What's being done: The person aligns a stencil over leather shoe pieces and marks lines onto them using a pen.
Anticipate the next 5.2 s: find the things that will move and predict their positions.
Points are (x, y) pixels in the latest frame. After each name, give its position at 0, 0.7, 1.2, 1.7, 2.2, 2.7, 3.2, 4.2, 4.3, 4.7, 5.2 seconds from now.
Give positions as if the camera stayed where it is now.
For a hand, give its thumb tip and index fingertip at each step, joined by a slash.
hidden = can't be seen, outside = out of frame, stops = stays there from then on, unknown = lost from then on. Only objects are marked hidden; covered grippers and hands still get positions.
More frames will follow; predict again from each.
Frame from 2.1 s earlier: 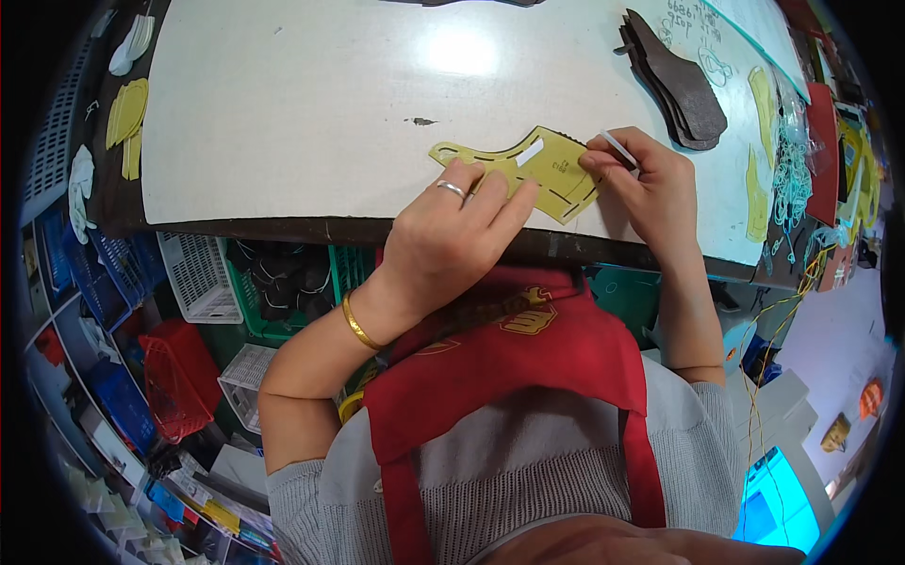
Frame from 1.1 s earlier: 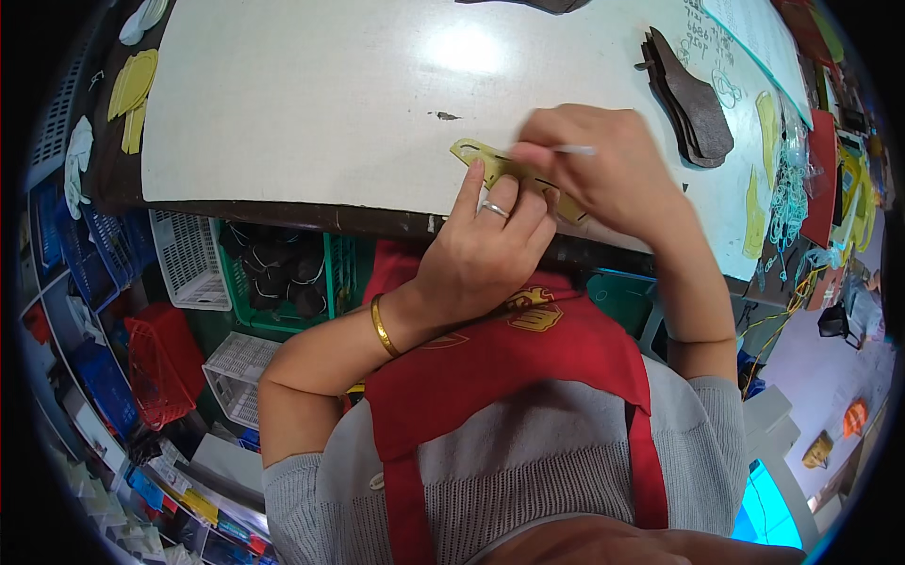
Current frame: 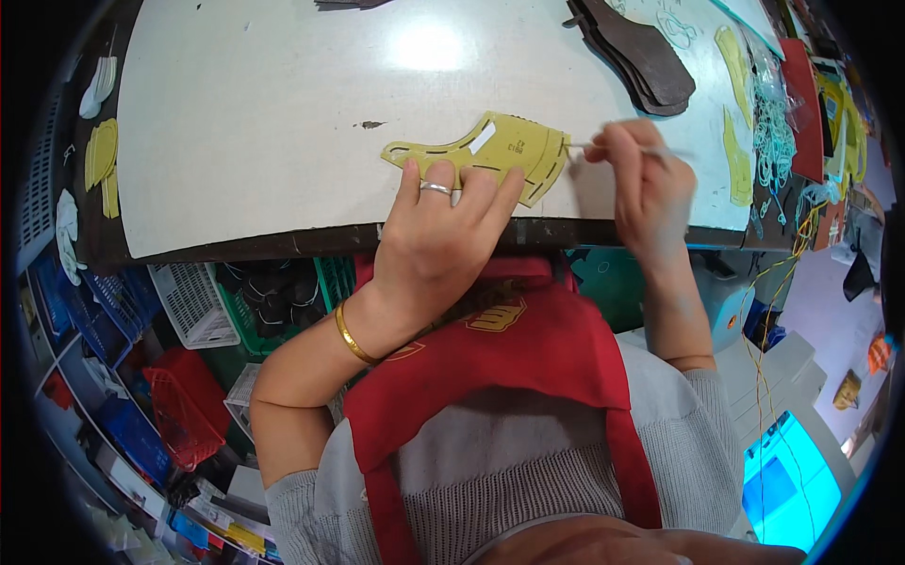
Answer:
yellow slotted stencil: (492, 155) (472, 150) (647, 33) (477, 141) (478, 139) (481, 135) (408, 144) (481, 131) (485, 131) (627, 46) (481, 128)
white marking pen: (636, 148) hidden hidden (563, 102) (542, 97) (559, 100) (447, 97) (601, 172) (633, 141) (717, 58) (568, 92)
dark brown leather shoe piece: hidden hidden (620, 57) (641, 45) (641, 45) (641, 45) (641, 45) (641, 45) (641, 45) hidden hidden
dark brown leather shoe piece: hidden outside outside (453, 114) hidden hidden hidden hidden hidden (626, 74) (639, 42)
dark brown leather shoe piece: hidden hidden hidden outside outside outside outside outside outside outside (464, 95)
left hand: (477, 204)/(509, 166) (444, 176)/(466, 149) (366, 35)/(396, 3) (464, 219)/(456, 168) (464, 214)/(454, 165) (464, 200)/(479, 155) (490, 207)/(486, 169) (485, 197)/(495, 161) (479, 189)/(497, 152) (464, 79)/(475, 43) (480, 217)/(465, 155)
right hand: (589, 144)/(587, 145) (497, 135)/(508, 117) (700, 54)/(690, 45) (530, 105)/(522, 97) (524, 103)/(523, 87) (543, 102)/(550, 93) (400, 126)/(413, 115) (546, 149)/(547, 148) (565, 86)/(554, 81) (672, 54)/(666, 48) (527, 94)/(525, 91)

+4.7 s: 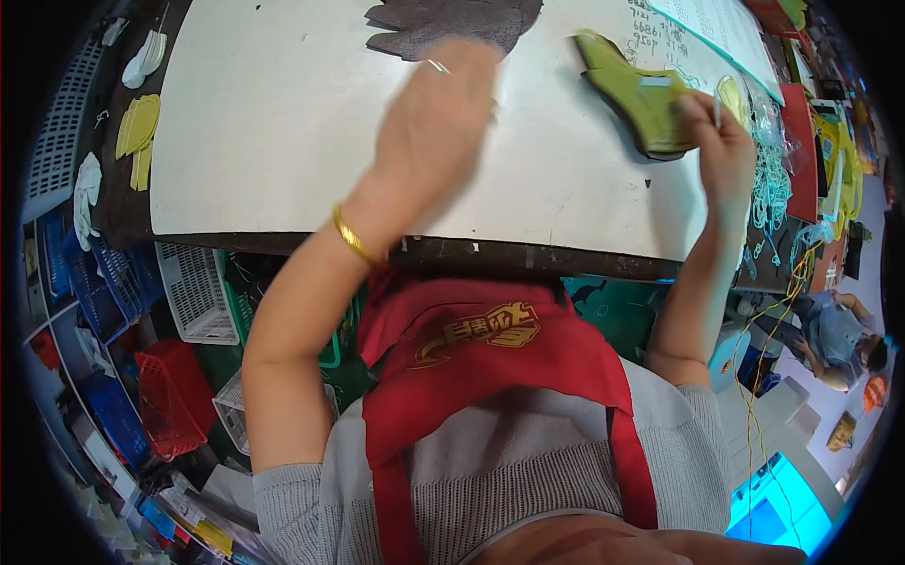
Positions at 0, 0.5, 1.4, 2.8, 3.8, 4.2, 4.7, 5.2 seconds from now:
yellow slotted stencil: (639, 99) (507, 164) (503, 162) (508, 160) (551, 139) (509, 165) stops
white marking pen: (717, 110) (584, 138) (578, 140) (616, 164) (656, 137) (569, 150) (591, 147) (563, 94)
dark brown leather shoe piece: (636, 124) (649, 97) (649, 97) (649, 97) hidden hidden hidden hidden
dark brown leather shoe piece: (452, 31) (498, 133) hidden hidden (651, 89) stops
dark brown leather shoe piece: hidden hidden (466, 23) (466, 23) (500, 161) hidden hidden hidden
left hand: (497, 119)/(510, 89) (497, 242)/(492, 185) (487, 216)/(509, 175) (502, 220)/(522, 178) (502, 230)/(511, 182) (492, 232)/(489, 183) (481, 206)/(504, 177) (497, 216)/(504, 184)
right hand: (677, 107)/(674, 101) (549, 137)/(547, 134) (558, 138)/(569, 131) (568, 151)/(588, 163) (616, 111)/(607, 108) (542, 140)/(544, 132) (561, 158)/(572, 148) (511, 99)/(513, 113)

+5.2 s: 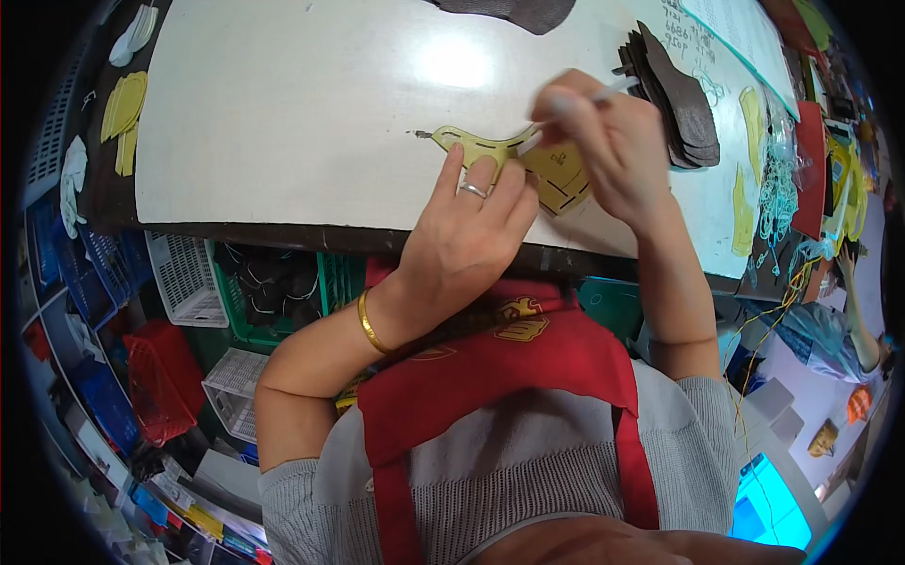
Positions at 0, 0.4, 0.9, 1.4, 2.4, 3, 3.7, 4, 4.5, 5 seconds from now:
white marking pen: (601, 95) (572, 118) (654, 189) (679, 148) (611, 146) (627, 150) (547, 123) (591, 116) (670, 188) (694, 168)
dark brown leather shoe piece: (509, 10) (509, 10) (509, 10) (509, 10) (558, 200) hidden hidden hidden hidden hidden
left hand: (512, 216)/(522, 183) (510, 223)/(524, 183) (507, 218)/(524, 180) (515, 208)/(553, 175) (517, 241)/(521, 185) (507, 208)/(536, 175) (527, 229)/(539, 189) (526, 228)/(539, 187) (524, 221)/(540, 187) (532, 216)/(557, 184)
right hand: (545, 94)/(541, 108) (520, 123)/(538, 117) (599, 175)/(612, 180) (620, 137)/(608, 140) (578, 138)/(576, 129) (595, 153)/(600, 145) (499, 122)/(504, 132) (545, 126)/(573, 121) (608, 178)/(627, 184) (629, 150)/(623, 145)

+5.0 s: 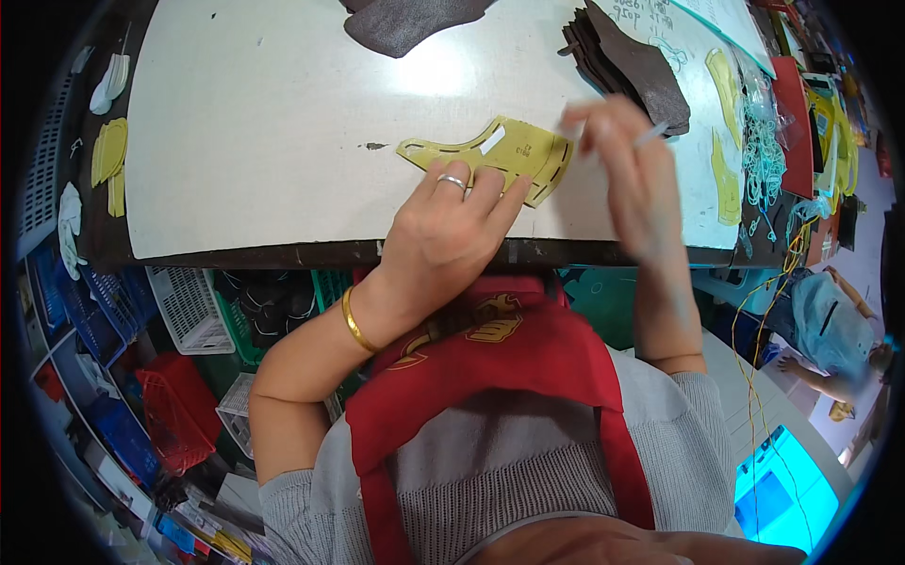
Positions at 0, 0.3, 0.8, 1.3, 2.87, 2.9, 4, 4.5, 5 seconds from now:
yellow slotted stencil: (498, 158) (523, 153) (483, 203) (468, 150) (420, 146) (418, 145) (460, 150) (450, 154) (460, 154)
white marking pen: (648, 137) (584, 140) (596, 178) (565, 121) (468, 135) (462, 136) (598, 98) (549, 129) (640, 135)
dark brown leather shoe piece: hidden (558, 193) (638, 60) stops
dark brown leather shoe piece: (407, 23) (407, 23) (422, 151) (396, 139) hidden hidden hidden hidden hidden
left hand: (491, 212)/(511, 177) (485, 171)/(502, 148) (521, 220)/(506, 145) (443, 214)/(444, 179) (499, 232)/(496, 182) (502, 234)/(498, 184) (496, 233)/(503, 184) (496, 214)/(504, 175) (484, 212)/(514, 169)
right hand: (574, 130)/(571, 127) (569, 124)/(569, 105) (574, 144)/(556, 125) (521, 142)/(511, 129) (427, 152)/(449, 149) (421, 163)/(445, 155) (524, 113)/(529, 112) (496, 134)/(516, 129) (574, 141)/(581, 148)

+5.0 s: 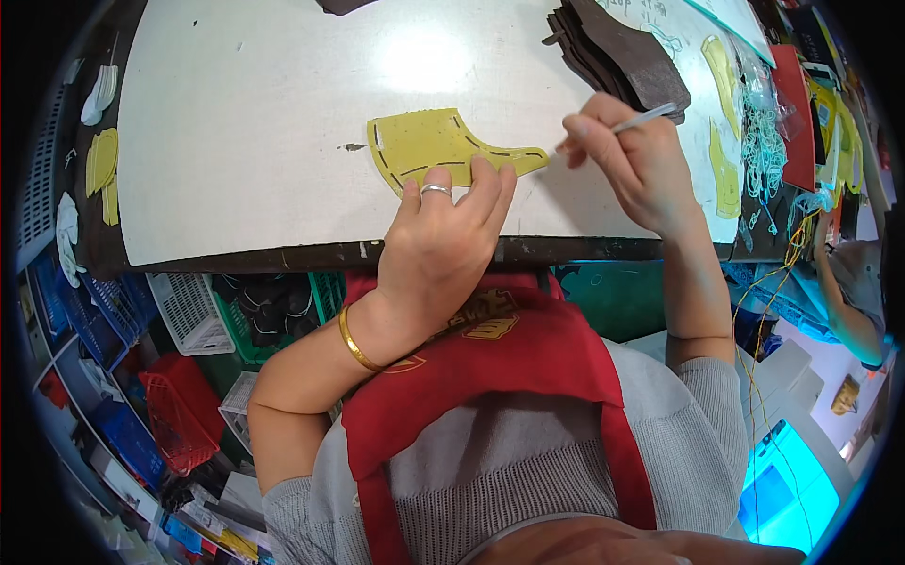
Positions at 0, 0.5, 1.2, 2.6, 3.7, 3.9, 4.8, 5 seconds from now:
yellow slotted stencil: (441, 148) (435, 148) (430, 138) (429, 156) (401, 174) (422, 163) stops
white marking pen: (629, 123) (591, 141) (478, 117) (542, 138) (407, 135) (417, 96) (518, 101) (531, 142)
left hand: (468, 207)/(497, 162) (465, 206)/(495, 160) (448, 184)/(458, 174) (399, 213)/(422, 176) (469, 243)/(466, 194) (471, 243)/(467, 199) (463, 223)/(487, 186) (463, 216)/(493, 181)
right hand: (558, 131)/(566, 138) (550, 143)/(572, 145) (497, 149)/(506, 133) (519, 157)/(517, 145) (360, 162)/(384, 142) (356, 155)/(385, 134) (464, 111)/(472, 108) (479, 139)/(502, 139)

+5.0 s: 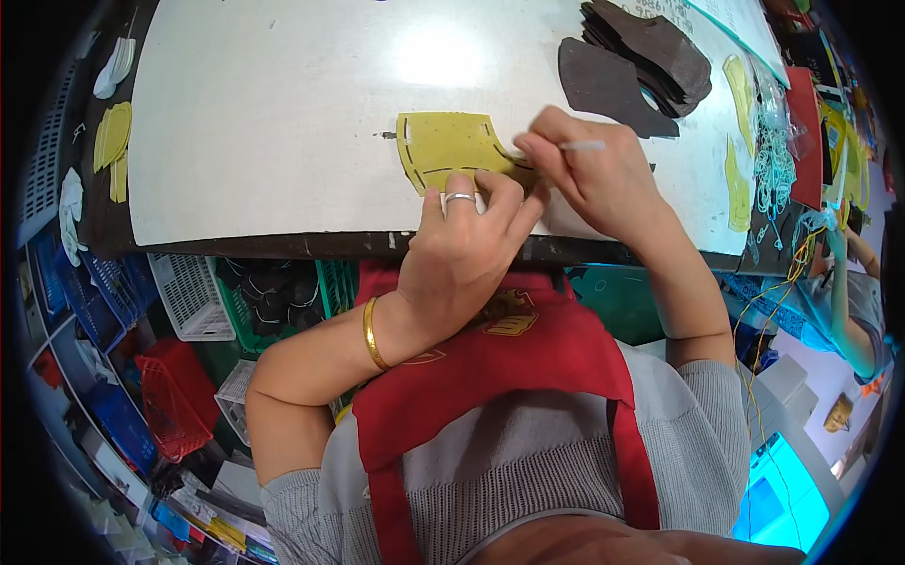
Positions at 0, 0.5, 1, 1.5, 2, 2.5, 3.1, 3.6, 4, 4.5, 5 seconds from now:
yellow slotted stencil: (458, 151) (465, 152) (658, 52) (468, 153) (464, 152) (463, 155) (450, 156) (463, 153) (455, 154) (464, 148) (634, 55)
white marking pen: (568, 147) (651, 120) (714, 104) (549, 154) (587, 119) (627, 121) (470, 92) (595, 109) (573, 141) (549, 119) (717, 129)
dark brown leather shoe piece: hidden outside outside (399, 145) hidden hidden hidden hidden hidden hidden (601, 93)
dark brown leather shoe piece: hidden hidden hidden (401, 21) (401, 21) (401, 21) (401, 21) (401, 21) (401, 21) (401, 21) (448, 91)
left hand: (494, 215)/(526, 182) (482, 203)/(517, 175) (437, 52)/(438, 23) (435, 208)/(445, 188) (433, 212)/(467, 171) (480, 224)/(500, 179) (509, 237)/(514, 183) (506, 227)/(514, 182) (511, 212)/(517, 184) (492, 201)/(517, 169) (420, 138)/(429, 110)
right hand: (520, 139)/(540, 141) (561, 126)/(553, 130) (689, 96)/(681, 88) (521, 156)/(523, 146) (555, 151)/(556, 137) (585, 111)/(584, 96) (414, 132)/(425, 115) (525, 118)/(526, 116) (524, 138)/(545, 135) (552, 129)/(552, 129) (677, 108)/(668, 99)

